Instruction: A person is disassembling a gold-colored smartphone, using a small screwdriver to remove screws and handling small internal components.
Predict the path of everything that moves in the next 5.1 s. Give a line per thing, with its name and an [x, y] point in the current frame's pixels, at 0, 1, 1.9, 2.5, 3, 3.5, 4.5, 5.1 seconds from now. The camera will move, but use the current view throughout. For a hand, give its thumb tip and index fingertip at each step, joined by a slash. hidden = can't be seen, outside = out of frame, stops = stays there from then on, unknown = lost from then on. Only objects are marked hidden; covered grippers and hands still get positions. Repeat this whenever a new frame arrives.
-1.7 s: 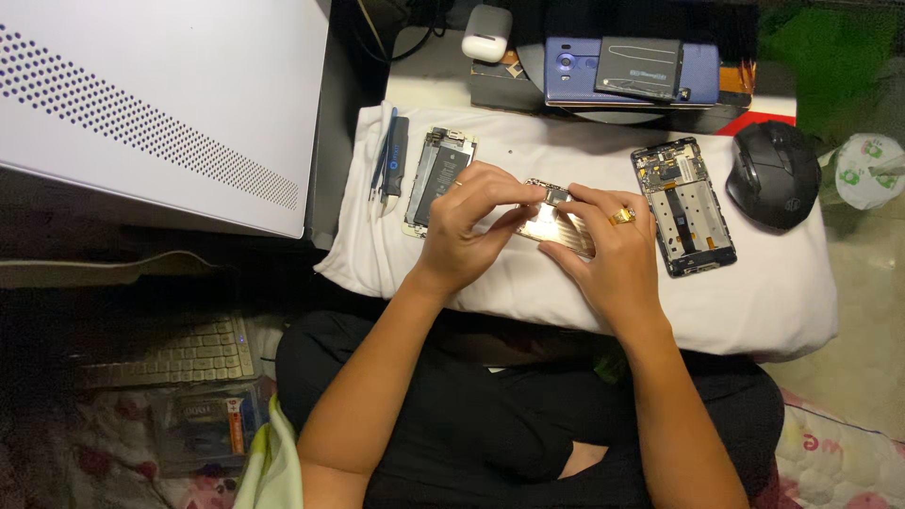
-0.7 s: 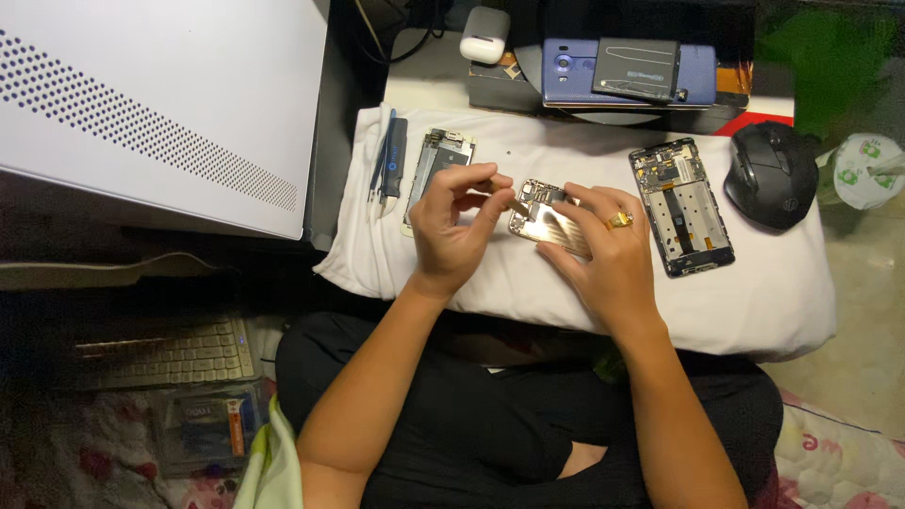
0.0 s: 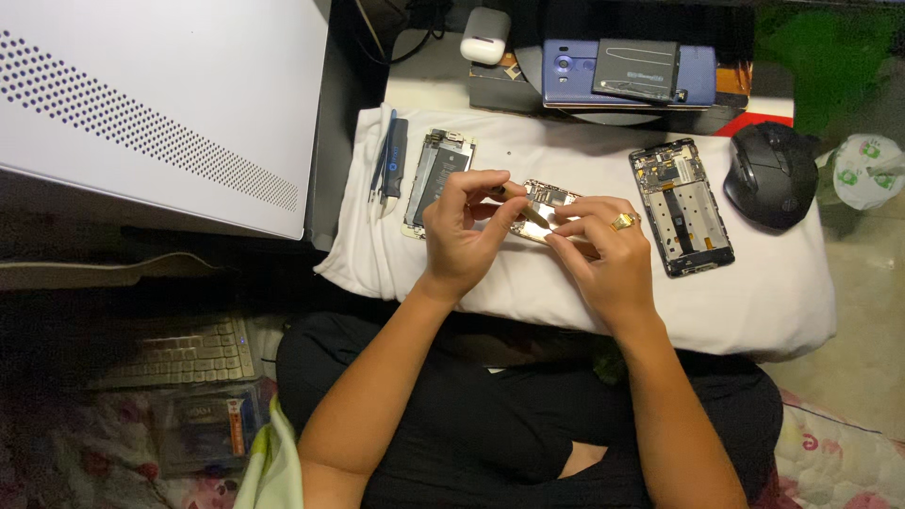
left hand: [523, 205]/[506, 185] [506, 194]/[485, 176] [502, 194]/[483, 174] [500, 197]/[470, 174] [503, 204]/[471, 179] [504, 204]/[471, 180] [507, 208]/[478, 187] [503, 204]/[478, 188]
right hand: [547, 238]/[561, 243] [550, 235]/[565, 242] [547, 236]/[564, 243] [556, 237]/[569, 246] [559, 244]/[572, 248] [559, 240]/[573, 247] [550, 242]/[565, 248] [534, 254]/[560, 202]

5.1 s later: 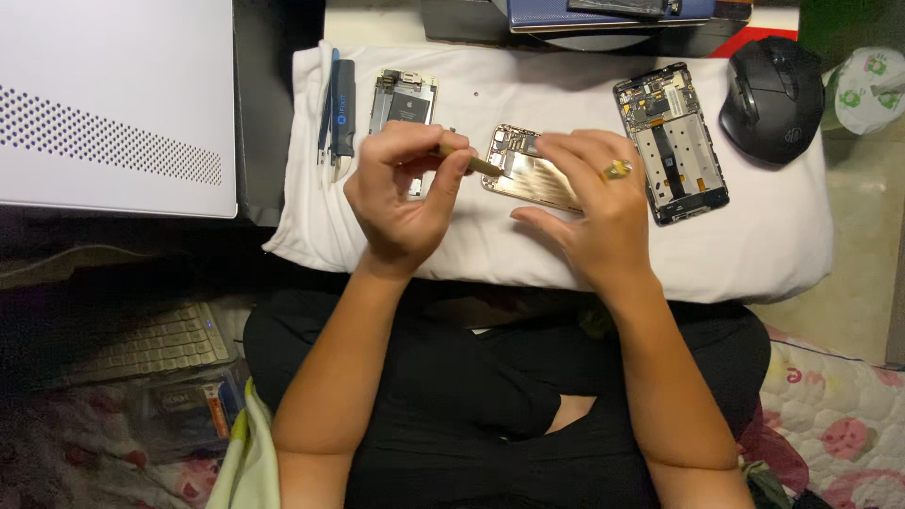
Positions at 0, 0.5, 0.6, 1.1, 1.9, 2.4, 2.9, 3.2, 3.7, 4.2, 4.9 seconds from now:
small gold screwdriver: [474, 163] [475, 154] [476, 154] [491, 160] [497, 157] [496, 156] [389, 86] [414, 81] [406, 110] [409, 111] [487, 151]
left hand: [468, 157]/[436, 140] [492, 156]/[485, 142] [491, 156]/[486, 142] [502, 165]/[507, 159] [506, 162]/[515, 144] [510, 167]/[520, 139] [401, 111]/[396, 58] [411, 142]/[442, 99] [413, 110]/[386, 68] [417, 112]/[386, 67] [490, 154]/[470, 105]
right hand: [510, 211]/[536, 149] [514, 199]/[539, 149] [514, 201]/[538, 150] [515, 201]/[537, 152] [516, 200]/[539, 154] [515, 201]/[537, 152] [521, 206]/[537, 149] [524, 212]/[537, 154] [527, 218]/[543, 146] [524, 221]/[541, 148] [523, 194]/[535, 177]

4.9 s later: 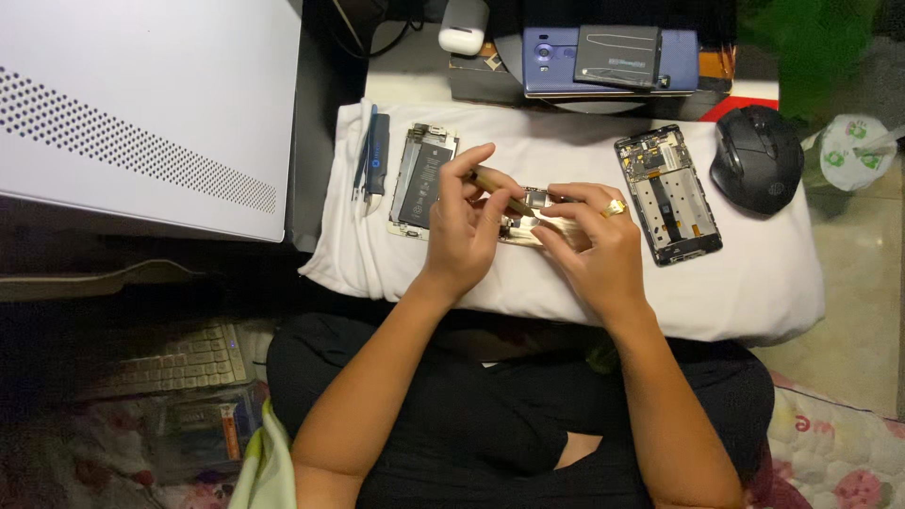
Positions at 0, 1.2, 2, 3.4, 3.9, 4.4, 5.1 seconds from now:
small gold screwdriver: [503, 195] [512, 198] [487, 185] [488, 189] [495, 191] [488, 189] [481, 182]
left hand: [506, 198]/[490, 156] [512, 202]/[498, 161] [502, 196]/[474, 144] [505, 202]/[490, 161] [510, 206]/[498, 166] [504, 203]/[488, 166] [497, 191]/[479, 160]
right hand: [533, 234]/[544, 219] [540, 230]/[550, 232] [529, 255]/[555, 197] stops

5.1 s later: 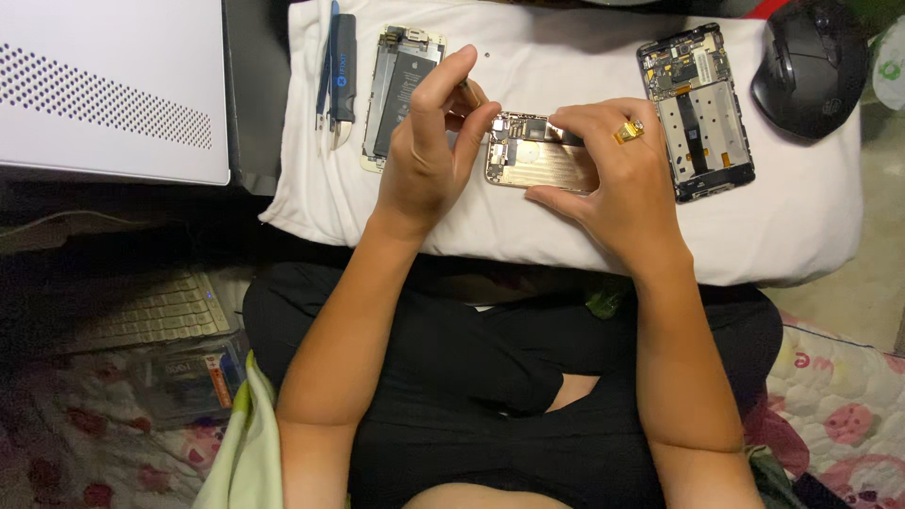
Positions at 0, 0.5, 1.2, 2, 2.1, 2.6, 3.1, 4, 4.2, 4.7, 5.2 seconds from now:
small gold screwdriver: [470, 98] [469, 98] [484, 116] [495, 108] [499, 106] [495, 110] [498, 116] [493, 112] [497, 116] [498, 117] [446, 76]
left hand: [490, 110]/[467, 66] [492, 113]/[466, 62] [511, 121]/[507, 85] [511, 113]/[509, 87] [509, 111]/[512, 88] [505, 118]/[513, 91] [507, 122]/[514, 100] [500, 114]/[513, 93] [509, 121]/[512, 100] [508, 123]/[518, 100] [464, 88]/[425, 25]

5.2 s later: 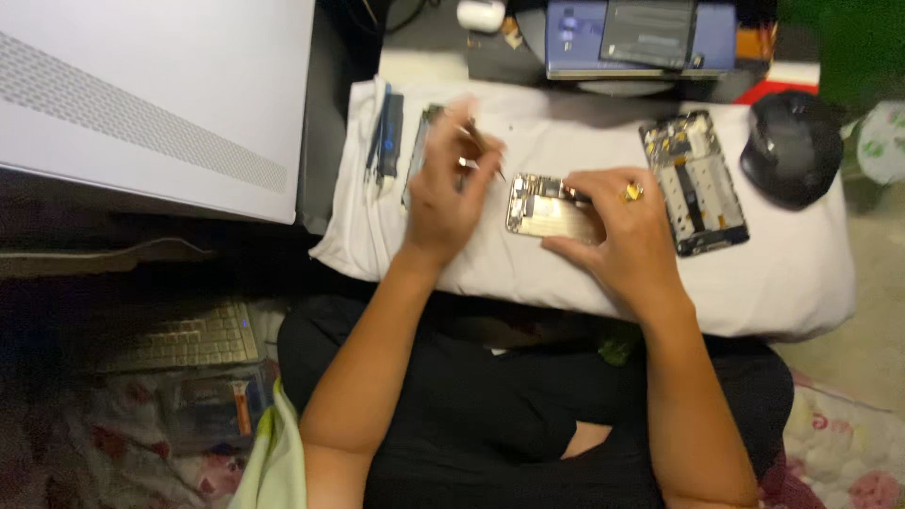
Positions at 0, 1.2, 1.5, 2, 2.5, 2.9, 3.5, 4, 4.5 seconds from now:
small gold screwdriver: [479, 146] [442, 130] [459, 125] [491, 154] [464, 124] [511, 124] [479, 105] [496, 148] [570, 220]
left hand: [493, 155]/[465, 107] [452, 141]/[420, 97] [464, 147]/[468, 124] [483, 178]/[485, 169] [460, 145]/[467, 127] [507, 142]/[504, 138] [479, 130]/[477, 122] [498, 169]/[504, 148] [565, 230]/[570, 216]

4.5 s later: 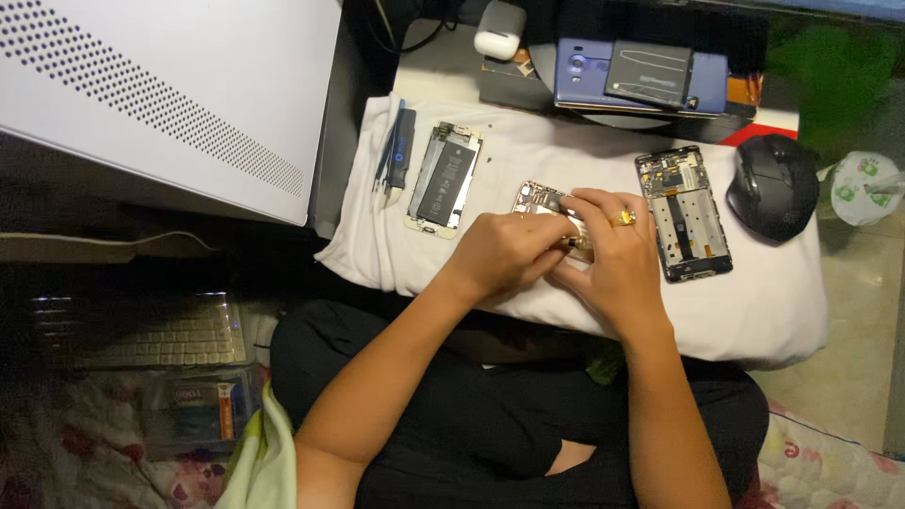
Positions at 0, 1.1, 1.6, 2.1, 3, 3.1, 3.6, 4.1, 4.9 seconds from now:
gold smartphone housing: [563, 223] [578, 225] [580, 200] [566, 205] [566, 204] [564, 206] [559, 211] [556, 211] [552, 204]
small gold screwdriver: [568, 242] hidden [430, 137] [503, 185] [518, 182] [520, 182] [442, 163] [431, 166] [415, 171]
black phone battery: [445, 184] [457, 172] [481, 171] [555, 200] [556, 200] [556, 202] [547, 210] stops
left hand: [563, 251]/[569, 237] [458, 203]/[434, 187] [476, 182]/[443, 176] [553, 212]/[510, 216] [543, 217]/[517, 219] [549, 221]/[519, 222] [438, 174]/[442, 167] [411, 181]/[414, 161] [580, 250]/[560, 254]
right hand: [549, 258]/[564, 211] [599, 235]/[609, 209] [585, 229]/[590, 190] [550, 264]/[562, 194] [557, 251]/[575, 193] [555, 250]/[576, 194] [572, 246]/[602, 191] [567, 243]/[577, 206] [574, 245]/[572, 213]

